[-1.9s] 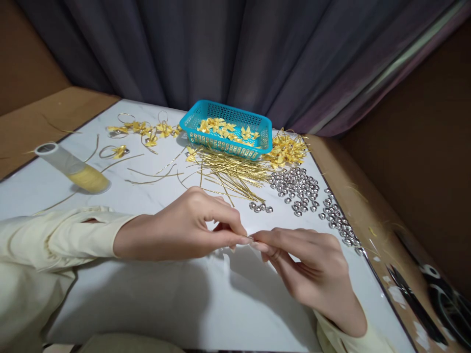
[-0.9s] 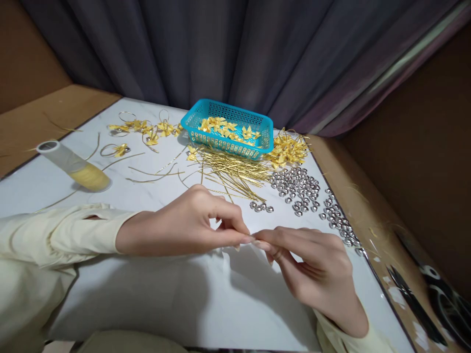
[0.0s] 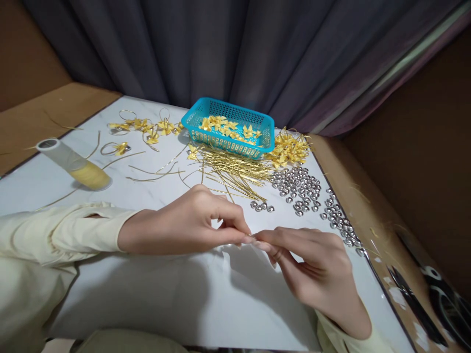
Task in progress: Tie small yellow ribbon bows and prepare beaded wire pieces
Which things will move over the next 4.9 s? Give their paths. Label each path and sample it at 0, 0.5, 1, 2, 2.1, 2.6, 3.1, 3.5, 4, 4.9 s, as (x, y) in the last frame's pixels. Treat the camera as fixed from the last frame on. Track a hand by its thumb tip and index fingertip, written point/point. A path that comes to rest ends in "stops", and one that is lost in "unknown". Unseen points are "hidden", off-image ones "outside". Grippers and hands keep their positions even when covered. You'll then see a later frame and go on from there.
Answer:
left hand: (243, 236)/(246, 243) (247, 233)/(250, 240) (248, 235)/(250, 243) (247, 235)/(250, 245) (247, 235)/(249, 244) (248, 239)/(251, 253) (251, 243)/(257, 249) (253, 241)/(260, 247) (254, 228)/(253, 249) (250, 235)/(244, 251)
right hand: (272, 241)/(255, 252) (270, 240)/(256, 253) (270, 243)/(256, 254) (266, 245)/(250, 252) (267, 245)/(249, 251) (265, 246)/(251, 256) (260, 241)/(254, 255) (261, 239)/(255, 255) (260, 243)/(253, 262) (251, 245)/(253, 274)

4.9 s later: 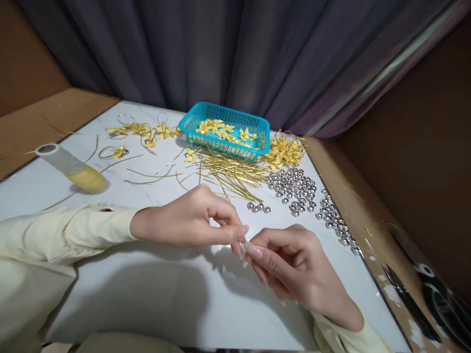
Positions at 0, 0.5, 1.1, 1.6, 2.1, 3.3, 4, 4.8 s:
left hand: (244, 234)/(239, 251) (248, 232)/(249, 259) (251, 234)/(252, 255) (247, 240)/(245, 258) (250, 234)/(247, 255) (248, 237)/(254, 247) (237, 243)/(242, 260) (242, 240)/(248, 259)
right hand: (245, 244)/(248, 273) (245, 245)/(248, 272) (246, 247)/(251, 276) (251, 250)/(256, 277) (251, 247)/(255, 273) (256, 242)/(255, 264) (246, 257)/(254, 282) (250, 257)/(259, 283)

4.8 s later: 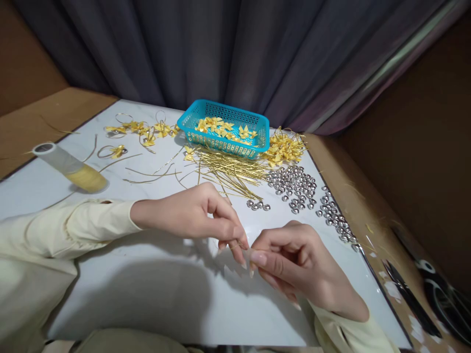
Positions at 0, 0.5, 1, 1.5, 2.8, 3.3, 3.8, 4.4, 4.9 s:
thin sewing needle: hidden hidden hidden hidden (251, 201) hidden hidden hidden (190, 222)
left hand: (240, 236)/(247, 256) (239, 247)/(247, 257) (242, 251)/(237, 268) (241, 238)/(240, 259) (252, 207)/(251, 205) (196, 225)/(195, 214) (235, 255)/(234, 237) (235, 237)/(213, 259) (191, 227)/(164, 260)
right hand: (248, 254)/(258, 280) (249, 253)/(256, 279) (246, 260)/(255, 282) (247, 249)/(255, 273) (263, 208)/(253, 210) (213, 245)/(212, 238) (224, 212)/(233, 219) (215, 217)/(219, 232) (200, 208)/(209, 230)

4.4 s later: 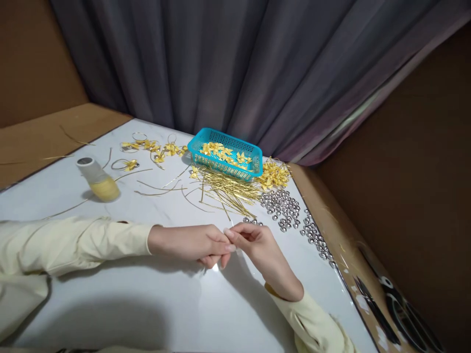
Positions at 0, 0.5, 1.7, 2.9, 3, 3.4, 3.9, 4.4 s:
thin sewing needle: hidden (207, 230) (226, 230) hidden hidden (253, 220) hidden hidden
left hand: (240, 245)/(221, 264) (212, 233)/(185, 261) (227, 227)/(215, 239) (236, 228)/(242, 242) (242, 224)/(242, 237) (252, 222)/(238, 239) (252, 241)/(238, 254) (253, 229)/(249, 240)
right hand: (225, 228)/(224, 242) (214, 220)/(220, 238) (225, 242)/(232, 242) (261, 222)/(262, 249) (267, 218)/(263, 243) (261, 222)/(258, 232) (255, 235)/(254, 248) (279, 226)/(270, 212)

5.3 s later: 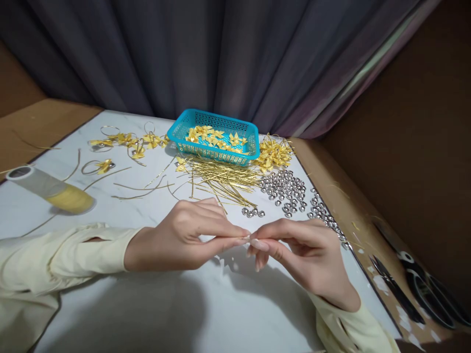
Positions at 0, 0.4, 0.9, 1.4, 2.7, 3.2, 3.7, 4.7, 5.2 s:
left hand: (243, 237)/(256, 244) (241, 238)/(256, 244) (240, 237)/(255, 243) (240, 238)/(253, 239) (239, 239)/(253, 238) (244, 235)/(258, 231) (246, 234)/(257, 237) (244, 239)/(262, 232) (245, 239)/(262, 233)

